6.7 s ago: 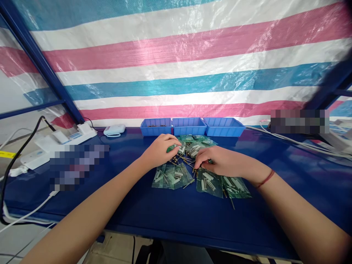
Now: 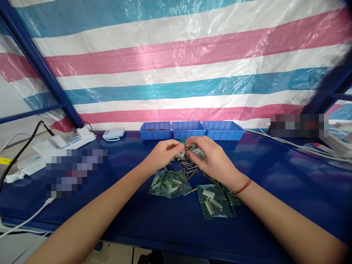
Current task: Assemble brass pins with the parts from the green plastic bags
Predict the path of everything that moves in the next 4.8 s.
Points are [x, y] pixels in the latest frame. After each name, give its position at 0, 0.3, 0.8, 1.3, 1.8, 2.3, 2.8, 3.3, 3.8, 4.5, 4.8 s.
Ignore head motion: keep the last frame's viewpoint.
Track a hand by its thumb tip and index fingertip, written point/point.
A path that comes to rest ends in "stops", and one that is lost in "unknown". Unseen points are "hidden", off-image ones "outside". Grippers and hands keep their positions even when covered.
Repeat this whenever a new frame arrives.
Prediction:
brass pin: [185, 147] [160, 119] hidden hidden hidden hidden hidden hidden hidden hidden hidden
brass pin: hidden hidden hidden [178, 156] [185, 149] [182, 147] [175, 135] hidden hidden hidden hidden
small brass fitting: [148, 168] [148, 168] [148, 168] [148, 168] [148, 168] [148, 168] [148, 168] [148, 168] [158, 153] [182, 152] [182, 149]
left hand: [183, 143]/[183, 150] [163, 121]/[164, 120] [168, 136]/[172, 134] [169, 142]/[174, 141] [183, 151]/[186, 154] [180, 148]/[182, 150] [175, 134]/[176, 133] [152, 158]/[151, 158] [159, 154]/[158, 155] [184, 152]/[182, 151] [185, 152]/[185, 147]
right hand: [190, 151]/[185, 146] [185, 156]/[180, 157] [183, 159]/[177, 160] [182, 156]/[178, 159] [186, 146]/[182, 148] [184, 149]/[182, 147] [188, 148]/[184, 140] [186, 151]/[181, 150] [185, 154]/[181, 157] [185, 156]/[184, 152] [187, 151]/[184, 150]

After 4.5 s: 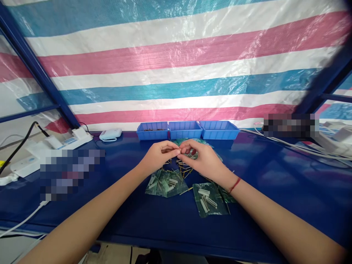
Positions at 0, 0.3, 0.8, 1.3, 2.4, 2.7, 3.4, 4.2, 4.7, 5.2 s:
brass pin: hidden hidden hidden hidden hidden hidden hidden [176, 156] [179, 145] [181, 146]
left hand: [180, 151]/[179, 151] [181, 151]/[181, 147] [180, 149]/[182, 147] [182, 147]/[184, 149] [173, 149]/[178, 150] [178, 150]/[180, 150] [183, 151]/[185, 149] [166, 136]/[169, 134] [173, 145]/[178, 147] [178, 148]/[181, 153]
right hand: [181, 155]/[180, 152] [182, 150]/[180, 149] [183, 148]/[178, 147] [185, 149]/[180, 148] [184, 147]/[181, 147] [182, 147]/[181, 147] [183, 151]/[177, 148] [180, 157]/[176, 158] [180, 145]/[175, 144] [183, 143]/[180, 149]

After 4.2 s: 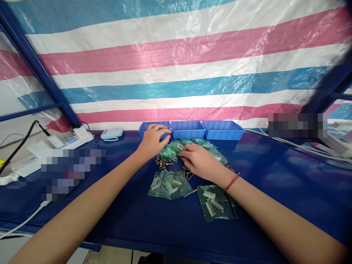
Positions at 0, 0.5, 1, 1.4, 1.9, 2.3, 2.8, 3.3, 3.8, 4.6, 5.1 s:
brass pin: [179, 156] [183, 146] [185, 147] [184, 148] [163, 118] hidden hidden hidden hidden hidden hidden
left hand: [169, 136]/[172, 134] [177, 146]/[182, 148] [182, 149]/[185, 153] [183, 148]/[183, 149] [166, 121]/[165, 119] [172, 145]/[174, 143] [173, 151]/[178, 149] [173, 149]/[179, 149] [177, 150]/[182, 150] [163, 118]/[163, 114] [164, 148]/[166, 152]
right hand: [183, 158]/[179, 159] [184, 146]/[179, 145] [187, 144]/[184, 150] [186, 150]/[185, 140] [189, 148]/[184, 143] [186, 158]/[180, 157] [188, 157]/[183, 161] [184, 149]/[182, 147] [183, 146]/[181, 149] [185, 152]/[180, 152] [176, 164]/[166, 164]

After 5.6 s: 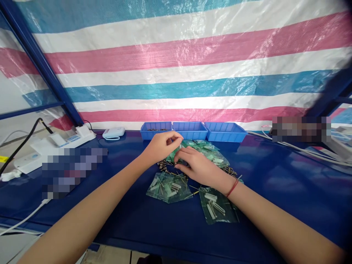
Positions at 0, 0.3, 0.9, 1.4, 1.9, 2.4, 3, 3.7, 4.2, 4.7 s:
brass pin: [175, 164] [184, 150] [185, 147] [184, 148] hidden hidden hidden hidden hidden hidden
left hand: [180, 140]/[182, 143] [180, 147]/[182, 155] [183, 147]/[183, 152] [185, 147]/[188, 151] [165, 124]/[166, 119] [169, 141]/[173, 141] [173, 148]/[177, 149] [182, 152]/[182, 156] [187, 151]/[187, 154] [165, 129]/[165, 123]
right hand: [177, 164]/[175, 164] [184, 150]/[187, 150] [187, 148]/[186, 148] [189, 150]/[183, 149] [193, 156]/[186, 161] [177, 169]/[165, 173] [180, 166]/[177, 169] [184, 154]/[184, 151] [187, 153]/[184, 153] [186, 156]/[177, 153]

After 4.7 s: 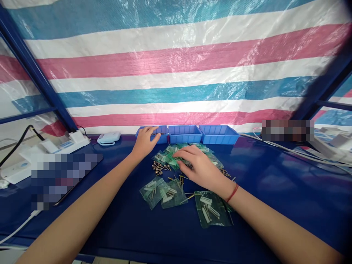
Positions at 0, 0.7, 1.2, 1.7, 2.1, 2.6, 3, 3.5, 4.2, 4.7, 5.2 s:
brass pin: hidden [175, 161] [178, 155] [182, 154] [156, 118] hidden hidden hidden hidden hidden hidden
brass pin: hidden hidden hidden hidden hidden hidden [170, 170] [176, 157] [179, 152] hidden hidden
left hand: [160, 133]/[160, 127] [170, 147]/[172, 155] [177, 155]/[173, 165] [183, 152]/[184, 162] [159, 122]/[160, 119] [164, 143]/[168, 140] [167, 147]/[170, 149] [174, 156]/[173, 161] [180, 154]/[183, 153] [161, 131]/[162, 124] [169, 144]/[173, 143]
right hand: [181, 160]/[172, 157] [176, 162]/[177, 163] [178, 158]/[177, 157] [183, 157]/[179, 151] [185, 153]/[182, 143] [171, 171]/[167, 173] [173, 169]/[169, 170] [178, 159]/[175, 159] [181, 154]/[179, 151] [180, 158]/[172, 156] [171, 171]/[167, 174]

